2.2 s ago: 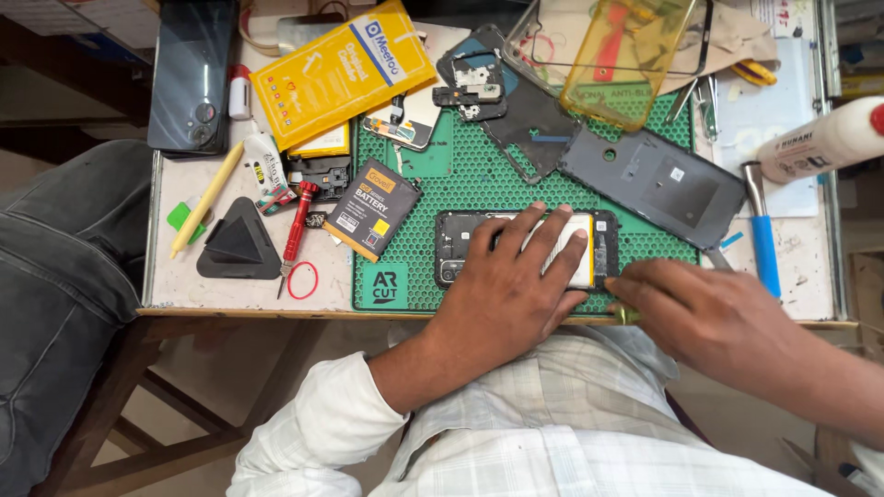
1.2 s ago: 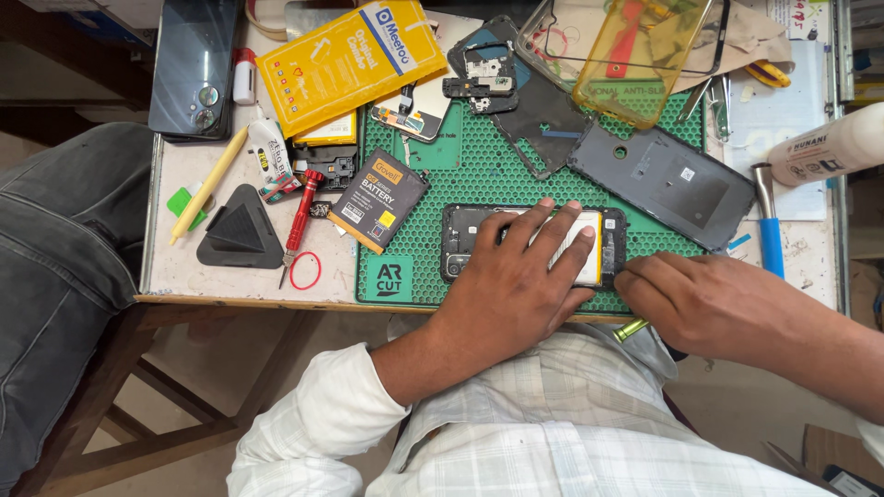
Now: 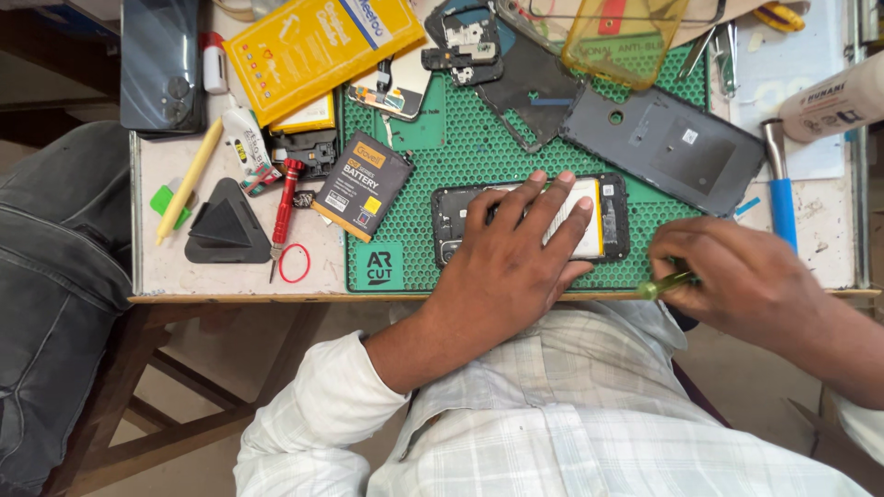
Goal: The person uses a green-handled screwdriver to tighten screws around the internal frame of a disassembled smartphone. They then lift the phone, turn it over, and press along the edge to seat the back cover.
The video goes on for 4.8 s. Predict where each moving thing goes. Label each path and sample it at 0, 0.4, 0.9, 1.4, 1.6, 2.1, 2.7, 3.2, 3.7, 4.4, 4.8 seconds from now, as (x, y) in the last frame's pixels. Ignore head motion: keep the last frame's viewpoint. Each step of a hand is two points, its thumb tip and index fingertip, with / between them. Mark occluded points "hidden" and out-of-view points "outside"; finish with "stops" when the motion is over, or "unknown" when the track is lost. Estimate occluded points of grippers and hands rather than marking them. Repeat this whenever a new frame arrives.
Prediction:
green-handled screwdriver: (671, 283) (736, 294) (820, 308) (812, 297) (742, 278) (737, 273) (650, 249) (646, 250) (645, 252) (698, 263) (710, 255)
left hand: (585, 270)/(581, 203) (585, 274)/(583, 205) (586, 275)/(583, 206) (587, 275)/(585, 206) (587, 276)/(585, 206) (587, 277)/(584, 206) (611, 270)/(615, 222) (601, 261)/(616, 235) (603, 265)/(616, 245) stops
right hand: (666, 272)/(672, 250) (799, 269)/(807, 254) (769, 262)/(750, 246) (771, 303)/(755, 282) (728, 290)/(724, 275) (698, 276)/(705, 266) (663, 275)/(695, 255) (669, 286)/(700, 256) (681, 283)/(691, 256) (690, 297)/(673, 261) (692, 298)/(676, 254)

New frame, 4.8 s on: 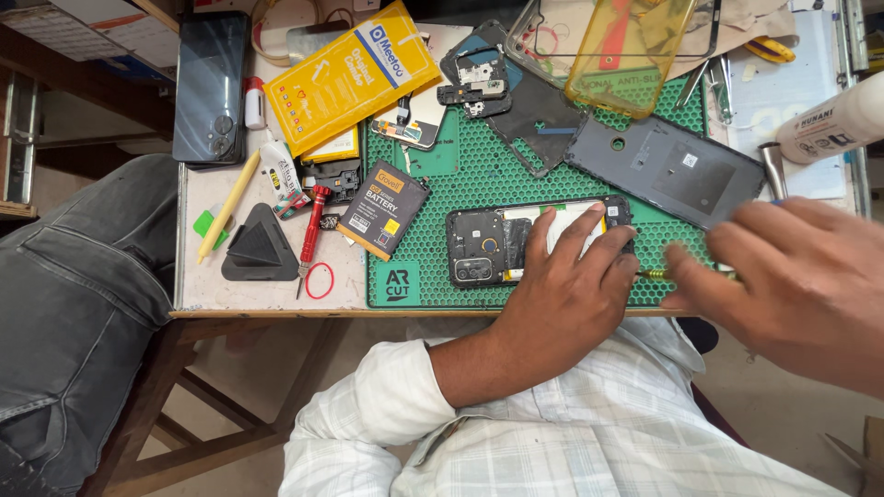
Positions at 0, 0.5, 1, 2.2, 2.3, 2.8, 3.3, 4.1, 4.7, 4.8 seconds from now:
green-handled screwdriver: (718, 273) (712, 279) (702, 280) (769, 274) (775, 272) (779, 293) (785, 266) (744, 252) (726, 255) (727, 256)
left hand: (617, 288)/(623, 262) (619, 289)/(623, 261) (618, 287)/(624, 261) (621, 273)/(627, 249) (623, 274)/(630, 252) (616, 276)/(617, 251) (649, 207)/(643, 192) (579, 289)/(559, 199) (570, 301)/(545, 208) (572, 300)/(545, 207)
right hand: (702, 315)/(684, 273) (694, 316)/(685, 273) (703, 323)/(675, 275) (781, 316)/(768, 274) (781, 310)/(770, 274) (761, 320)/(767, 292) (780, 282)/(781, 267) (724, 267)/(730, 242) (702, 267)/(708, 238) (702, 268)/(707, 241)

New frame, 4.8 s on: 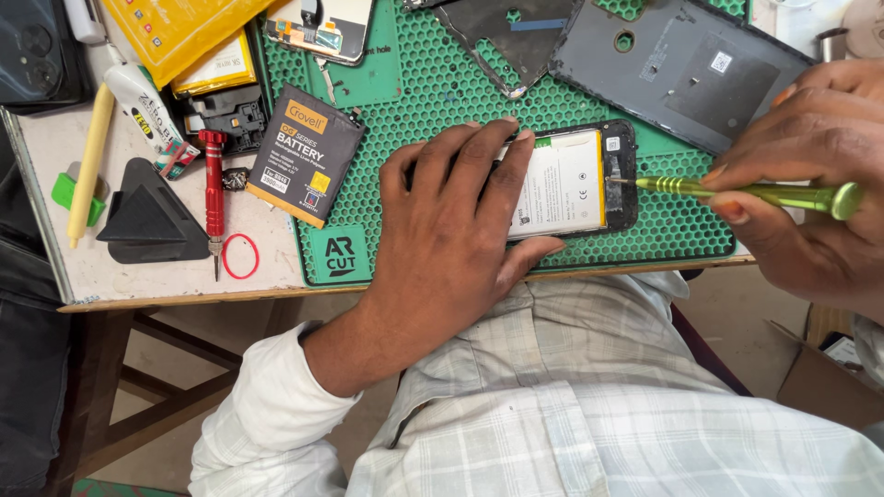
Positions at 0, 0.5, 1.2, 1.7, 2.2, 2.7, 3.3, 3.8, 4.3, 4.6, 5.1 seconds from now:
green-handled screwdriver: (743, 191) (687, 147) (627, 160) (669, 174) (678, 165) (739, 135) (777, 158) (796, 146) (763, 106) (590, 138) (536, 135)
left hand: (554, 252)/(521, 141) (563, 242)/(542, 140) (606, 207)/(607, 152) (600, 186)/(600, 164) (601, 185)/(597, 173) (603, 180)/(588, 167) (610, 170)/(586, 162) (656, 56)/(681, 3) (461, 253)/(402, 122) (458, 264)/(400, 153) (455, 260)/(398, 151)
right hand: (710, 206)/(720, 172) (663, 178)/(652, 111) (664, 204)/(684, 161) (657, 222)/(645, 169) (682, 211)/(656, 158) (762, 170)/(725, 150) (783, 184)/(782, 159) (809, 175)/(819, 152) (747, 131)/(757, 117) (588, 163)/(596, 126) (520, 162)/(518, 119)

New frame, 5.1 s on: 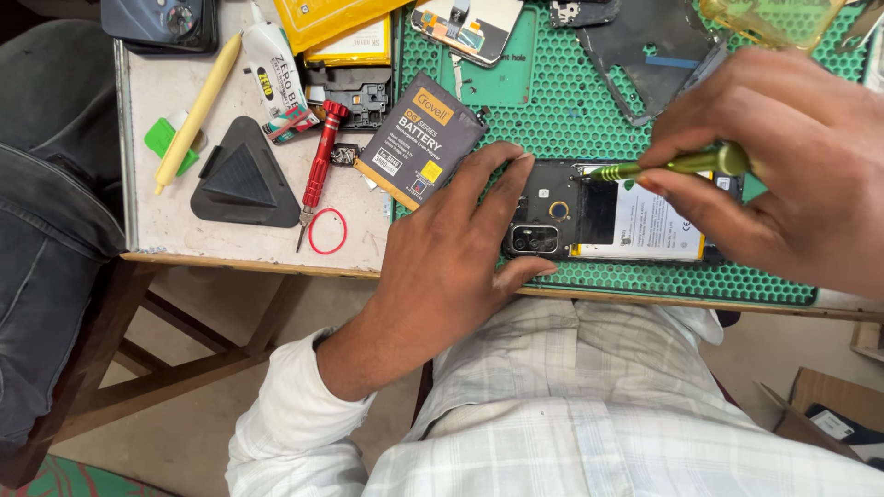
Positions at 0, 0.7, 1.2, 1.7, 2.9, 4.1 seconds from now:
green-handled screwdriver: (670, 167) hidden hidden hidden (723, 236) (875, 205)
left hand: (546, 274)/(522, 159) (561, 175)/(561, 151) (545, 186)/(545, 166) (541, 179)/(546, 165) (560, 172)/(546, 167) (694, 144)/(731, 75)
right hand: (644, 190)/(657, 149) (631, 189)/(636, 155) (610, 206)/(581, 183) (642, 225)/(620, 198) (745, 278)/(755, 255) (868, 213)/(879, 205)

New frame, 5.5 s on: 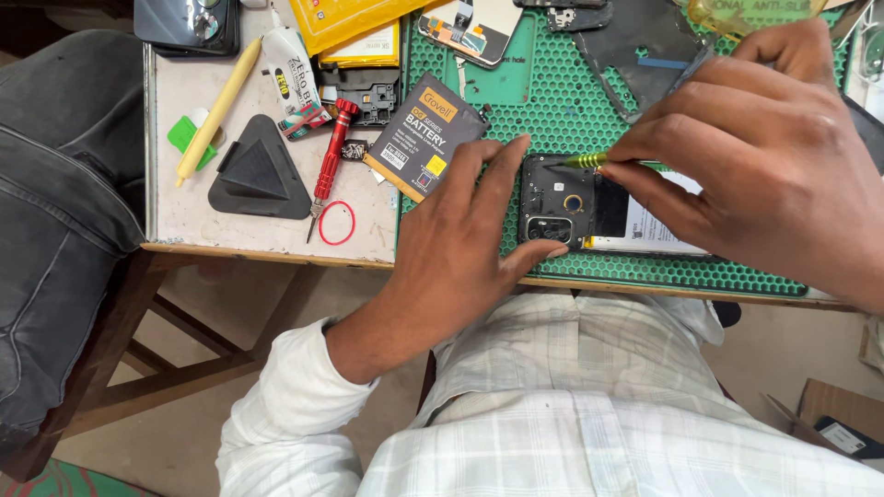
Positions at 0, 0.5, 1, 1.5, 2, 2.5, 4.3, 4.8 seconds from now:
green-handled screwdriver: (615, 160) (619, 155) (613, 152) (649, 81) outside hidden hidden hidden
left hand: (559, 251)/(519, 135) (562, 233)/(525, 150) (562, 233)/(522, 147) (559, 227)/(522, 152) (561, 225)/(539, 147) (559, 220)/(529, 148) unknown
right hand: (612, 177)/(635, 164) (620, 168)/(636, 157) (609, 160)/(629, 152) (599, 174)/(576, 142) (563, 170)/(618, 115) (611, 164)/(608, 145) unknown

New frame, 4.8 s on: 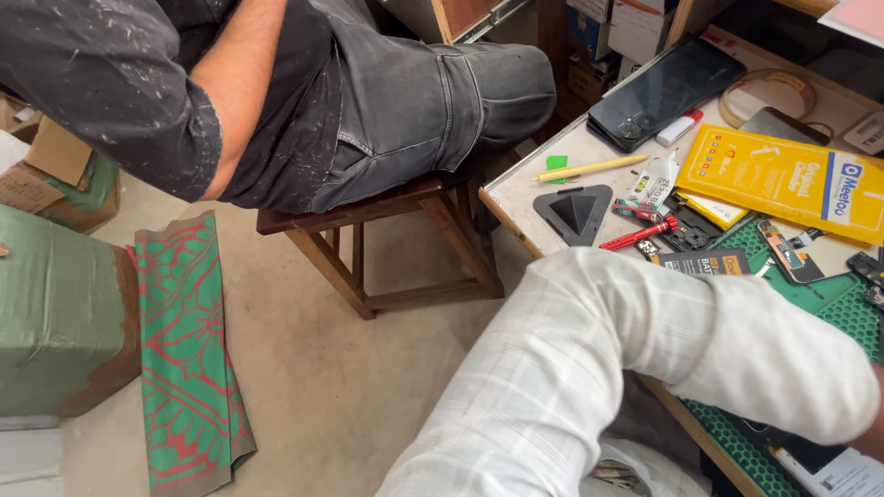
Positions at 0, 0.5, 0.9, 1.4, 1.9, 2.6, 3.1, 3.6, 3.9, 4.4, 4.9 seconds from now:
green-handled screwdriver: hidden hidden outside (848, 462) (852, 466) (805, 424) (777, 399) (784, 407) (781, 394) (774, 401) (814, 410)

